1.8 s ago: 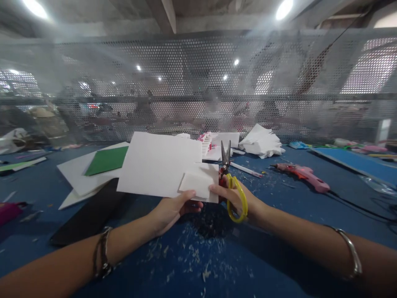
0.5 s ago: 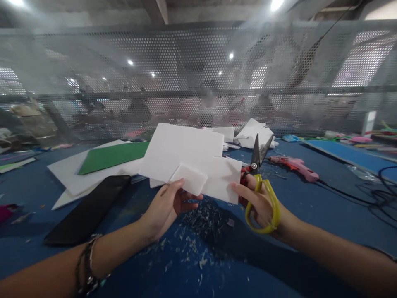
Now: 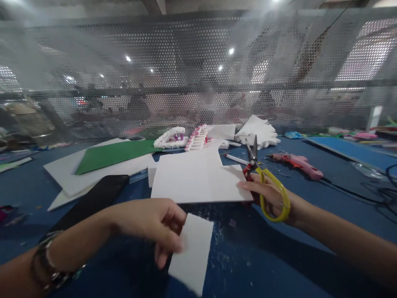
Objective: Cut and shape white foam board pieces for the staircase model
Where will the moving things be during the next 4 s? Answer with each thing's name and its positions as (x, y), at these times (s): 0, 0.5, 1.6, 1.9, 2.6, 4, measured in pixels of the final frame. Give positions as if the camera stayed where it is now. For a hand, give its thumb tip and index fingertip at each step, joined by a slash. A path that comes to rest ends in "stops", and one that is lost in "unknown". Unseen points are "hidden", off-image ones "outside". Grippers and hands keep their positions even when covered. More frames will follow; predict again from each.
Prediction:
yellow and red handled scissors: (261, 175) (257, 182) (275, 188) (276, 188) (275, 184) (250, 181)
large notched white foam sheet: (195, 177) (186, 196) (184, 199) (185, 198) (184, 201) (196, 163)
small white foam rectangle: (192, 251) (211, 186) (230, 221) (232, 221) (233, 221) (213, 209)
left hand: (186, 246)/(194, 248) (207, 190)/(211, 179) (228, 236)/(238, 216) (227, 233)/(238, 214) (231, 235)/(234, 213) (214, 210)/(218, 205)
right hand: (236, 183)/(238, 184) (233, 193)/(236, 195) (258, 193)/(261, 198) (257, 193)/(261, 195) (258, 192)/(263, 193) (228, 194)/(241, 188)

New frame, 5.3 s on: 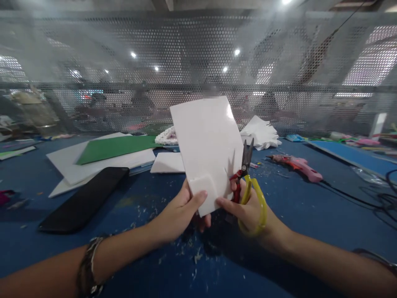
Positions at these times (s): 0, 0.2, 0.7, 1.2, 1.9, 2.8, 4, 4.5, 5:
yellow and red handled scissors: (247, 182) (250, 184) (246, 178) (236, 190) (231, 202) (234, 215) (236, 214) (235, 212) (239, 211)
large notched white foam sheet: (208, 151) (205, 152) (199, 148) (157, 131) (165, 126) (168, 125) (178, 131) (175, 124) (176, 131)
small white foam rectangle: (203, 194) (201, 195) (197, 191) (169, 163) (181, 170) (186, 179) (191, 184) (195, 188) (196, 188)
left hand: (211, 192)/(208, 187) (214, 195)/(212, 205) (210, 187)/(209, 213) (176, 153)/(181, 173) (191, 164)/(192, 183) (201, 177)/(205, 194) (204, 180)/(205, 206) (210, 187)/(207, 216) (210, 186)/(206, 221)
right hand: (216, 200)/(235, 191) (215, 202)/(235, 192) (223, 191)/(237, 188) (229, 209)/(228, 199) (224, 226)/(223, 215) (217, 224)/(232, 228) (218, 216)/(229, 233) (215, 219)/(224, 223) (216, 217)/(235, 229)

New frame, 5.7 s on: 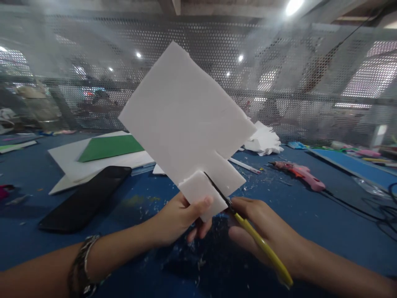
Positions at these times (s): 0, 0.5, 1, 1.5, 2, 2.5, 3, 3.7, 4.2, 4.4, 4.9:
yellow and red handled scissors: (242, 222) (243, 218) (243, 216) (242, 218) (247, 222) (239, 207) (234, 203) (237, 205) (235, 206) (234, 206) (232, 207)
large notched white foam sheet: (185, 124) (183, 112) (184, 124) (185, 132) (180, 108) (177, 129) (181, 140) (184, 139) (184, 138) (184, 138) (189, 134)
small white foam rectangle: (203, 195) (203, 193) (204, 195) (200, 193) (202, 194) (199, 188) (196, 185) (197, 187) (196, 185) stops
left hand: (217, 196)/(213, 224) (220, 193)/(213, 206) (218, 195)/(218, 214) (212, 188)/(213, 214) (215, 193)/(209, 213) (210, 185)/(206, 206) (206, 182)/(204, 208) (206, 182)/(207, 209) (208, 182)/(210, 206) (207, 181)/(208, 208) (204, 177)/(207, 204)
right hand: (222, 231)/(224, 226) (222, 222)/(226, 223) (222, 219)/(224, 222) (221, 222)/(220, 225) (224, 225)/(220, 222) (218, 206)/(226, 221) (212, 199)/(236, 217) (213, 200)/(234, 223) (214, 204)/(233, 224) (214, 206)/(231, 225) (216, 213)/(231, 228)

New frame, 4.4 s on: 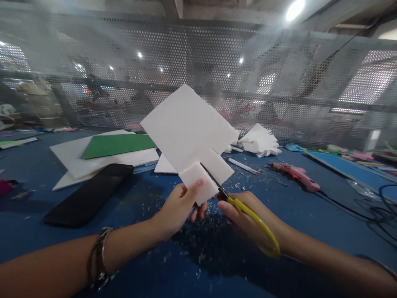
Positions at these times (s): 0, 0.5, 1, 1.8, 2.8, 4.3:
yellow and red handled scissors: (234, 203) (232, 204) (236, 205) (266, 173) (247, 174) (256, 163)
large notched white foam sheet: (188, 138) (193, 134) (197, 128) (181, 119) (213, 130) (202, 110)
small white foam rectangle: (198, 182) (198, 180) (199, 180) (179, 160) (187, 169) (175, 146)
left hand: (209, 179)/(210, 204) (206, 175)/(209, 201) (208, 176)/(203, 206) (186, 158)/(182, 170) (195, 167)/(186, 180) (180, 149)/(167, 160)
right hand: (215, 203)/(231, 221) (218, 209)/(231, 224) (226, 210)/(231, 226) (264, 184)/(265, 192) (240, 188)/(237, 186) (249, 168)/(253, 186)

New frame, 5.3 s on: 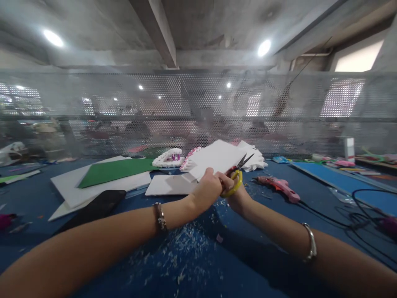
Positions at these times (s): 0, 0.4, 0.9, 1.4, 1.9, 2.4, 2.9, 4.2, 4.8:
yellow and red handled scissors: (236, 175) (241, 166) (232, 167) (236, 167) (233, 173) (233, 176) (233, 176) (235, 175) (233, 177)
large notched white foam sheet: (216, 159) (224, 141) (205, 144) (212, 148) (213, 145) (213, 149) (215, 146) (217, 138) (211, 145)
small white foam rectangle: (196, 167) (211, 166) (199, 174) (208, 170) stops
left hand: (212, 184)/(213, 190) (204, 171)/(202, 175) (209, 179)/(215, 177) (210, 180)/(211, 168) (210, 177)/(210, 180) (212, 175)/(209, 172) (210, 173)/(212, 173) (213, 171)/(216, 169) (215, 180)/(213, 182)
right hand: (214, 172)/(225, 179) (220, 162)/(227, 164) (215, 168)/(222, 170) (218, 164)/(223, 165) (214, 169)/(220, 175) (214, 170)/(218, 174) (214, 170)/(217, 175) (216, 168)/(218, 174) (213, 170)/(216, 179)

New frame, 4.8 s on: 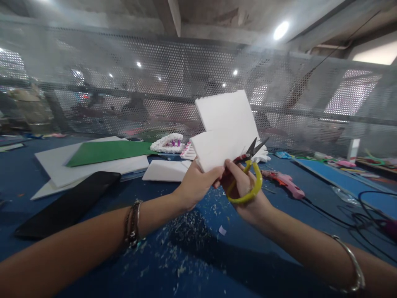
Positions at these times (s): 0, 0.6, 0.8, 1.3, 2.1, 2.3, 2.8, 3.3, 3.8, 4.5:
yellow and red handled scissors: (247, 169) (231, 163) (222, 171) (225, 173) (232, 170) (231, 172) (230, 170) (232, 173) (232, 172) (227, 174)
large notched white foam sheet: (226, 129) (215, 95) (206, 87) (230, 97) (225, 110) (221, 114) (219, 113) (226, 122) (226, 123) (222, 122)
small white foam rectangle: (215, 158) (187, 131) (178, 124) (194, 136) (197, 142) (196, 145) (197, 146) (202, 153) (202, 154) (200, 156)
left hand: (225, 170)/(224, 172) (198, 130)/(198, 131) (185, 121)/(186, 120) (203, 135)/(202, 134) (206, 142)/(208, 141) (206, 145)/(206, 147) (205, 146)/(205, 148) (210, 155)/(211, 159) (210, 155)/(210, 156) (197, 142)/(207, 152)
right hand: (224, 159)/(227, 170) (216, 160)/(217, 173) (209, 174)/(215, 178) (204, 182)/(211, 178) (218, 161)/(228, 186) (217, 159)/(227, 185) (214, 165)/(222, 183) (217, 161)/(230, 183) (217, 161)/(230, 184) (211, 168)/(227, 184)

